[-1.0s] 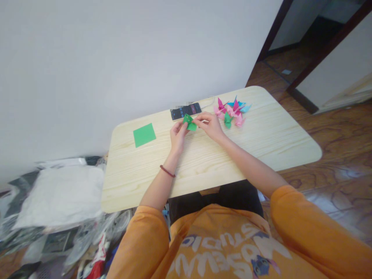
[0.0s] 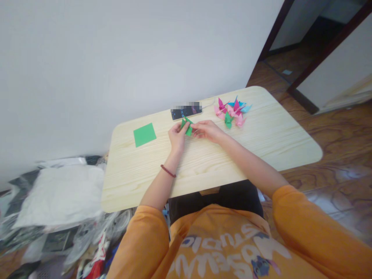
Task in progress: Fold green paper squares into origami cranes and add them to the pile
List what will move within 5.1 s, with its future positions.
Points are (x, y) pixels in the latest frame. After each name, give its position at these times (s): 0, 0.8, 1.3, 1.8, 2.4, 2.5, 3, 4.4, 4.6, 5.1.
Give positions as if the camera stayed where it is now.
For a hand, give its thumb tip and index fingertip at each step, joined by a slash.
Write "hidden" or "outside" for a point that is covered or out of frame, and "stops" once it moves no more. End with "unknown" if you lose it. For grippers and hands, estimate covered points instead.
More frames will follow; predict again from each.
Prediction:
green origami crane: (187, 126) (189, 126) (194, 130) (196, 131) (195, 132) (195, 132) (195, 132) (191, 130) stops
left hand: (190, 122)/(188, 122) (191, 123)/(185, 119) (199, 127)/(189, 126) (200, 129)/(191, 127) (201, 130)/(191, 128) (201, 130)/(190, 129) (202, 132)/(190, 130) (198, 131)/(187, 129) stops
right hand: (188, 125)/(192, 129) (187, 130)/(194, 133) (193, 123)/(194, 123) (193, 121)/(197, 125) (192, 123)/(196, 125) (193, 122)/(196, 124) (193, 118)/(199, 124) (193, 128)/(196, 127) (194, 126)/(197, 127) (193, 122)/(198, 124)

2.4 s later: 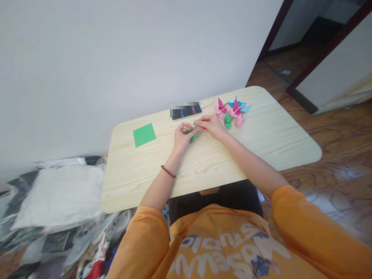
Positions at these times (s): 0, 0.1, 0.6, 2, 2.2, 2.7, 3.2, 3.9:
green origami crane: (195, 133) (195, 133) (195, 132) (191, 130) (192, 131) (191, 130) (192, 130) (189, 128)
left hand: (201, 130)/(191, 128) (201, 130)/(190, 129) (201, 132)/(190, 130) (197, 131)/(186, 129) (198, 131)/(187, 130) (196, 130)/(187, 128) (196, 129)/(188, 126) (191, 124)/(180, 127)

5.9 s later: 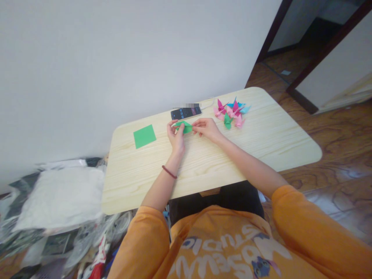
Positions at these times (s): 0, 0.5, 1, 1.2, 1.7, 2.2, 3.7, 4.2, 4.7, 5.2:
green origami crane: (185, 127) (194, 127) (195, 128) (195, 128) (195, 128) (196, 128) (195, 129) (195, 126) (194, 129) (195, 130)
left hand: (184, 123)/(177, 121) (186, 122)/(185, 123) (194, 124)/(194, 127) (193, 124)/(193, 127) (193, 124)/(194, 128) (195, 124)/(196, 129) (194, 125)/(194, 126) stops
right hand: (190, 129)/(192, 127) (198, 121)/(194, 119) (196, 121)/(194, 119) (195, 120)/(194, 119) (195, 120)/(196, 121) stops

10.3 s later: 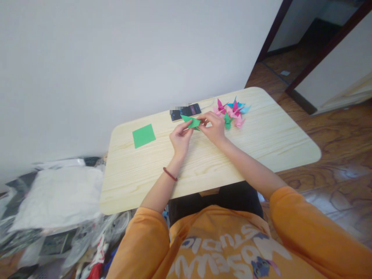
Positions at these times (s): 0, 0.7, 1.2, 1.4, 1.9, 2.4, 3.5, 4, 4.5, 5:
left hand: (195, 127)/(192, 121) (194, 127)/(191, 121) (195, 127)/(194, 121) (195, 127)/(194, 121) (192, 124)/(192, 123) (188, 123)/(188, 121) (191, 125)/(187, 122) (192, 126)/(188, 122) (189, 124)/(184, 122) (187, 124)/(183, 121)
right hand: (197, 122)/(195, 122) (199, 121)/(197, 121) (199, 120)/(198, 121) (199, 120)/(199, 121) (196, 120)/(195, 122) (193, 122)/(191, 123) (192, 125)/(194, 122) (192, 125)/(195, 123) (189, 128)/(193, 126) (189, 131)/(192, 130)

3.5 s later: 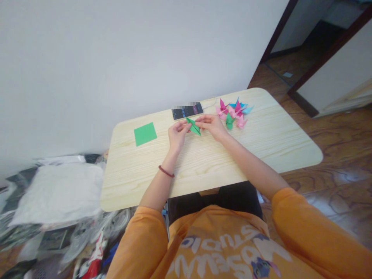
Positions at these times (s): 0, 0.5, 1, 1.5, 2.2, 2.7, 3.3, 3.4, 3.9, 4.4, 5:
green origami crane: (194, 126) (194, 126) (191, 127) (190, 126) (188, 124) (188, 124) (183, 123) (189, 126) (197, 134) (196, 133) (193, 128)
left hand: (192, 124)/(189, 122) (194, 125)/(190, 122) (191, 123)/(186, 121) (189, 123)/(185, 120) (186, 121)/(182, 119) (186, 121)/(182, 120) (181, 120)/(176, 120) (187, 122)/(181, 121) (200, 131)/(187, 126) (199, 130)/(187, 126) (194, 125)/(182, 126)
right hand: (194, 124)/(196, 122) (193, 124)/(197, 122) (191, 127)/(195, 125) (191, 130)/(194, 129) (190, 130)/(192, 128) (190, 131)/(194, 128) (194, 127)/(196, 124) (194, 123)/(196, 122) (193, 126)/(195, 125) (192, 121)/(200, 126) (193, 119)/(198, 126)

